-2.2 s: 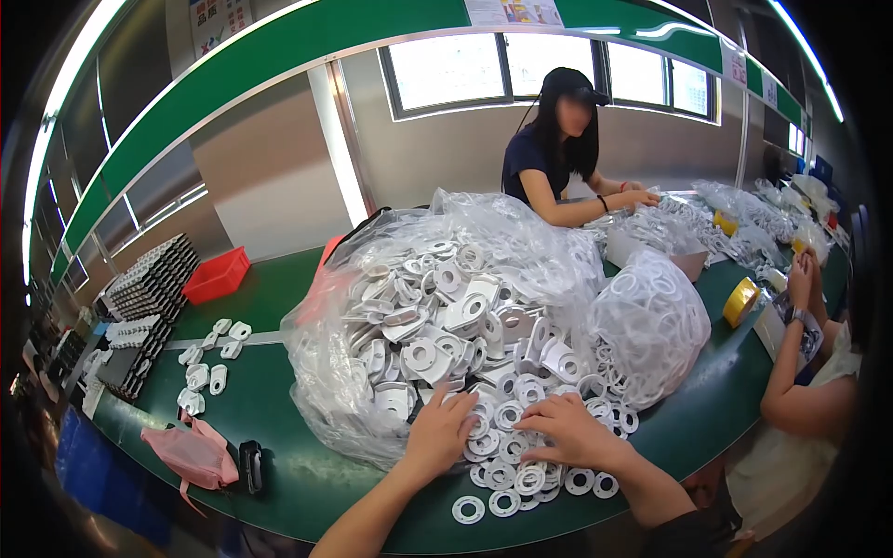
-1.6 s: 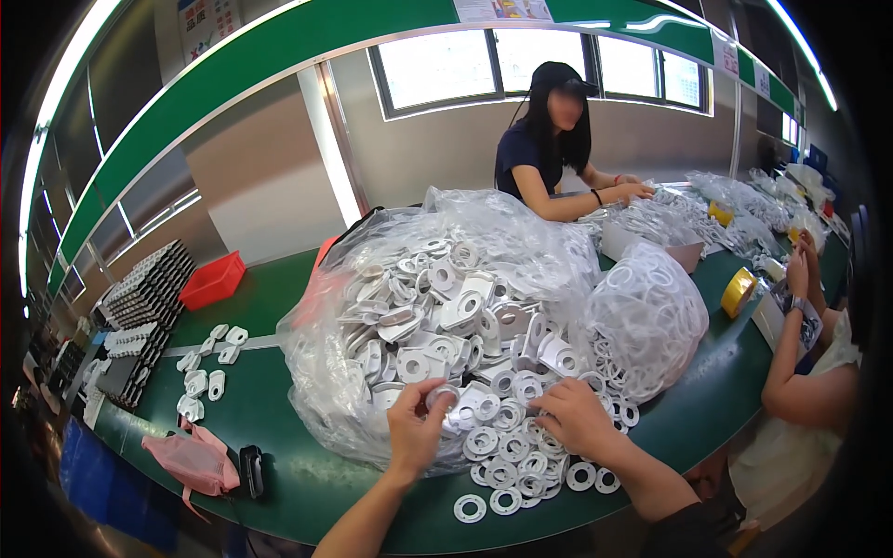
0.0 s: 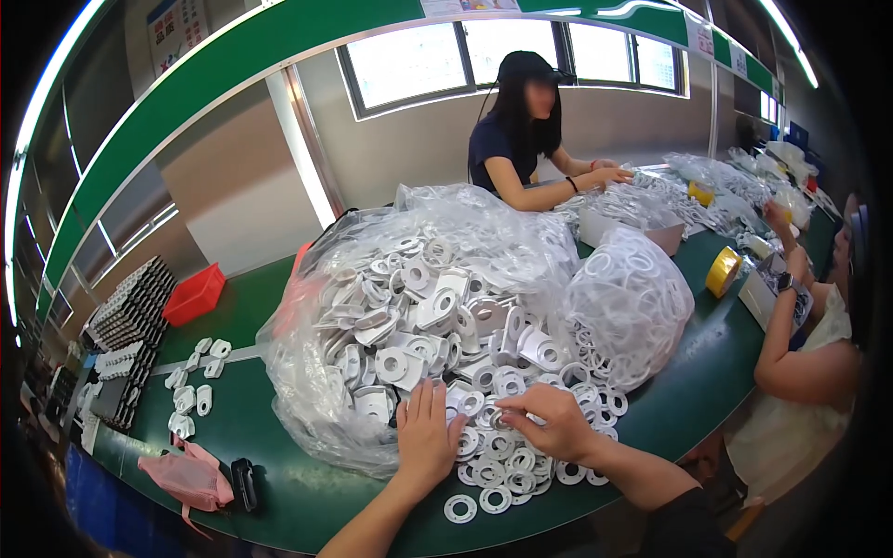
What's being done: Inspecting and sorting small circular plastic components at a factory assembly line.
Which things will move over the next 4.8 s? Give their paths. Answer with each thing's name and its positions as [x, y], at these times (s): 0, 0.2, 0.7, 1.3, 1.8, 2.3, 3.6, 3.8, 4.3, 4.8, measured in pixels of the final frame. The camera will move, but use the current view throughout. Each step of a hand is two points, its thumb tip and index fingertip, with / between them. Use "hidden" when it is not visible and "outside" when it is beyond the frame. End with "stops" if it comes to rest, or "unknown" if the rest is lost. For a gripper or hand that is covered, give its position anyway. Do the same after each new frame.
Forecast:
white plastic plate with round hole: [449, 403] [446, 403] [425, 391] [426, 402] [455, 446] [484, 477] [468, 442] [467, 427] [438, 423] [481, 429]
white plastic ring: [494, 412] [498, 414] [511, 409] [505, 405] [496, 422] [497, 445] [462, 430] [461, 417] [434, 415] [479, 418]
thin translucent gasket ring: hidden hidden hidden hidden hidden hidden [554, 351] [522, 374] [434, 413] [479, 417]
white plastic ring: hidden hidden hidden hidden hidden hidden hidden hidden [481, 418] [518, 410]
left hand: [459, 421]/[448, 394] [453, 419]/[437, 384] [432, 400]/[420, 394] [421, 396]/[411, 398] [428, 407]/[456, 412] [493, 453]/[518, 446] [464, 422]/[481, 413] [468, 421]/[479, 411] [468, 428]/[460, 413] [489, 446]/[488, 411]
right hand: [508, 420]/[503, 407] [510, 418]/[505, 404] [518, 406]/[519, 391] [518, 406]/[520, 395] [505, 429]/[502, 416] [511, 423]/[507, 408] [574, 344]/[570, 334] [538, 379]/[528, 364] [502, 427]/[492, 406] [524, 396]/[512, 386]

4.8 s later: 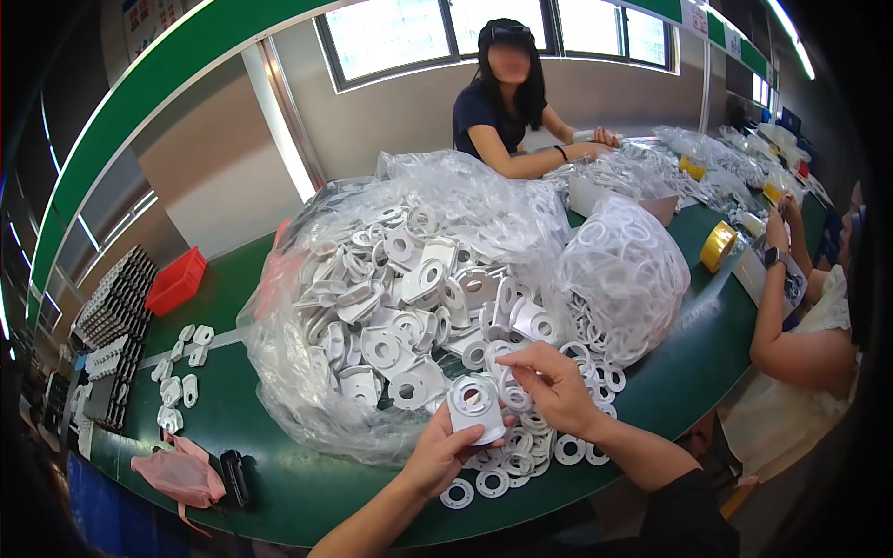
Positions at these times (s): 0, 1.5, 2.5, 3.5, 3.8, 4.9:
white plastic plate with round hole: [474, 409] [495, 433] [491, 412] [498, 406] [515, 399] hidden
white plastic ring: [513, 388] [502, 417] [485, 397] [496, 398] [515, 394] hidden
left hand: [483, 427]/[481, 390] [499, 435]/[503, 406] [480, 420]/[481, 411] [498, 415]/[485, 401] [511, 432]/[500, 409] [398, 412]/[404, 395]
right hand: [518, 373]/[506, 362] [506, 410]/[487, 404] [505, 396]/[495, 387] [514, 393]/[514, 387] [509, 406]/[527, 385] [482, 501]/[466, 498]

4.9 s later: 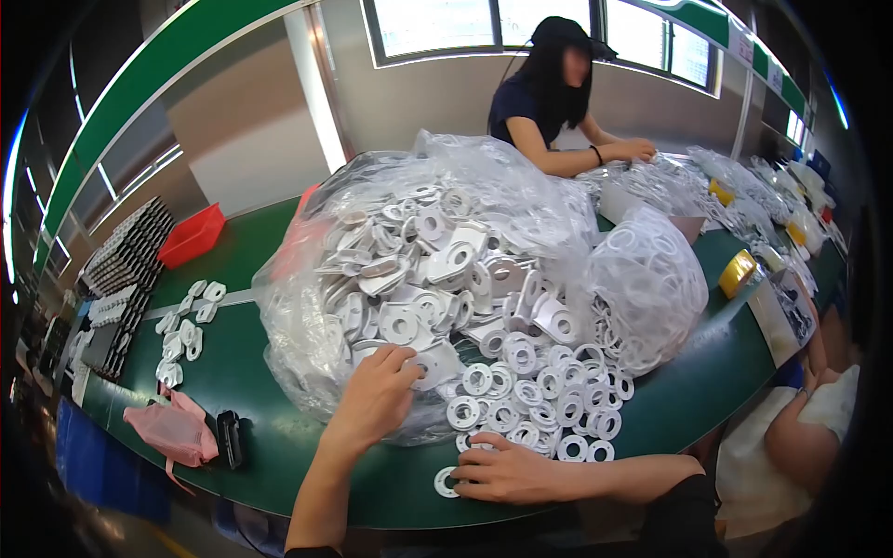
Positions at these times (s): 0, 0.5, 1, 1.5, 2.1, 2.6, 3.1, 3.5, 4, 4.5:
white plastic plate with round hole: [433, 367] [464, 367] [475, 404] [474, 397] [462, 393] [487, 397] [489, 401] [486, 409] [498, 411] [502, 422]
white plastic ring: [451, 481] [511, 374] [471, 390] [472, 385] [462, 384] hidden hidden hidden hidden hidden
thin translucent gasket ring: hidden hidden hidden [584, 326] [463, 382] hidden hidden hidden hidden hidden
white plastic ring: hidden hidden hidden hidden [495, 401] [492, 382] [489, 388] [491, 398] [506, 407] hidden
left hand: [407, 392]/[415, 375] [446, 373]/[456, 378] [464, 391]/[475, 379] [480, 409]/[476, 380] [487, 410]/[461, 370] [494, 421]/[483, 378] [493, 418]/[485, 380] [491, 417]/[487, 387] [504, 418]/[497, 413] [503, 425]/[490, 433]
right hand: [479, 492]/[463, 488] [523, 398]/[525, 387] [537, 373]/[534, 357] [598, 333]/[603, 329] [505, 403]/[497, 385] [519, 382]/[515, 381] [512, 389]/[512, 389] [512, 402]/[516, 377] [523, 409]/[513, 398] [513, 419]/[518, 415]

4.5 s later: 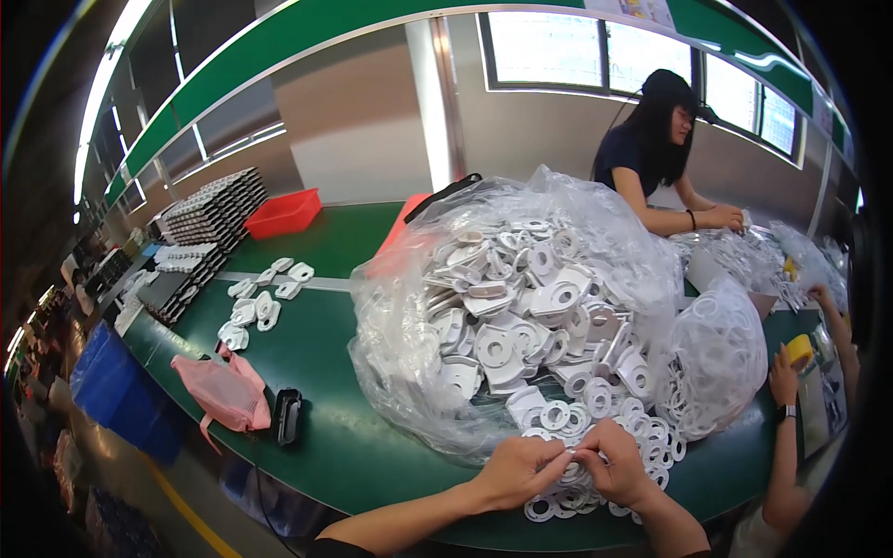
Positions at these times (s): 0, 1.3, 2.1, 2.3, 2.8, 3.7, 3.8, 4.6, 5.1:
white plastic plate with round hole: [572, 455] [551, 456] [559, 447] [548, 439] [306, 301] [313, 280] stops
white plastic ring: hidden [569, 458] [577, 443] [569, 428] hidden hidden hidden hidden hidden
white plastic plate with round hole: [497, 352] [497, 352] [497, 352] [497, 352] [497, 352] [526, 374] [556, 401] [552, 434] [535, 417]
white plastic ring: hidden hidden hidden hidden [574, 421] [578, 394] [587, 393] [555, 418] [537, 404]
left hand: [569, 459]/[552, 464] [557, 455]/[553, 459] [565, 470]/[568, 429] [549, 454]/[552, 418] [404, 323]/[361, 294] [518, 397]/[496, 345] [541, 428]/[538, 374] [541, 418]/[557, 414] [527, 401]/[540, 403]
right hand: [577, 455]/[582, 453] [580, 451]/[577, 442] [573, 448]/[592, 444] [589, 439]/[595, 421] [593, 432]/[594, 419] [581, 417]/[584, 404] [588, 417]/[594, 398] [560, 459]/[563, 434] [666, 412]/[675, 412]

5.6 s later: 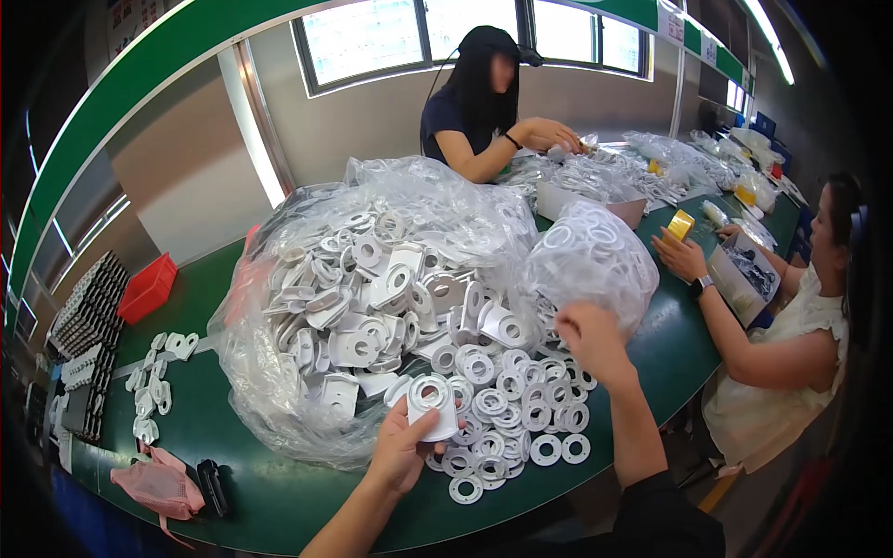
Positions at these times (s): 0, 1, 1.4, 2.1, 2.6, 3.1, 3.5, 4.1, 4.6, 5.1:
white plastic plate with round hole: [433, 407] [429, 401] [407, 399] [466, 430] [449, 429] [465, 416] [472, 417] [473, 412] [469, 413] [466, 414]
white plastic ring: [430, 395] [428, 389] [407, 388] hidden hidden hidden hidden hidden hidden hidden
thin translucent gasket ring: [548, 321] [428, 388] [406, 387] hidden hidden hidden hidden hidden hidden hidden
white plastic ring: hidden hidden [456, 395] [474, 416] hidden hidden hidden [483, 386] [491, 383] [498, 379]
left hand: [436, 411]/[439, 390] [447, 415]/[434, 386] [440, 412]/[414, 388] [465, 445]/[472, 409] [470, 439]/[470, 411] [476, 420]/[465, 420] [476, 419]/[467, 420] [458, 400]/[459, 398] [480, 409]/[482, 408] [478, 408]/[469, 405]
right hand: [565, 317]/[567, 314] [500, 377]/[490, 370] [468, 405]/[463, 383] [471, 414]/[464, 400] [470, 411]/[465, 399] [496, 402]/[500, 398] [493, 405]/[498, 406] [504, 372]/[496, 367] [498, 387]/[485, 382] [499, 383]/[496, 388]

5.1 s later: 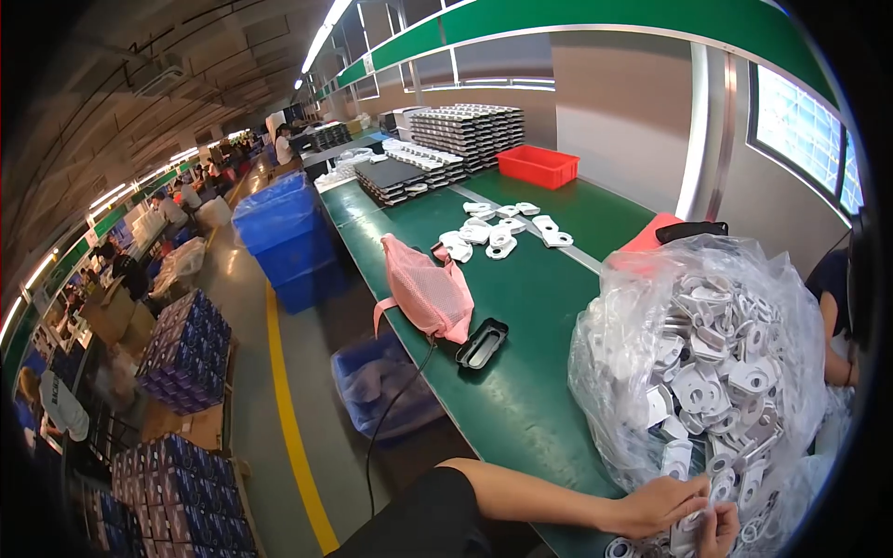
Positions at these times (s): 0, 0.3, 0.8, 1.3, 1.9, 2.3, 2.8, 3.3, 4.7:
white plastic plate with round hole: [696, 509] [711, 512] [707, 502] [692, 511] [667, 334] [601, 256] stops
white plastic ring: [712, 510] [713, 512] [708, 504] [683, 511] hidden hidden hidden hidden hidden
white plastic plate with round hole: [656, 405] [656, 405] [656, 405] [656, 405] [656, 405] [656, 405] [660, 399] [690, 488] [674, 463]
white plastic ring: hidden hidden hidden hidden [722, 485] [723, 486] [734, 485] [688, 508] [673, 448]
left hand: [696, 513]/[691, 504] [684, 527]/[699, 508] [683, 522]/[702, 497] [665, 525]/[687, 498] [639, 333]/[631, 304] [653, 370]/[656, 338] [647, 404]/[648, 396] [682, 466]/[682, 474] [676, 450]/[681, 443]
right hand: [713, 513]/[706, 514] [728, 513]/[720, 518] [704, 519]/[718, 497] [688, 510]/[688, 521] [722, 501]/[725, 493] [706, 507]/[725, 489] [734, 500]/[741, 486] [690, 513]/[701, 495] [744, 530]/[752, 520]

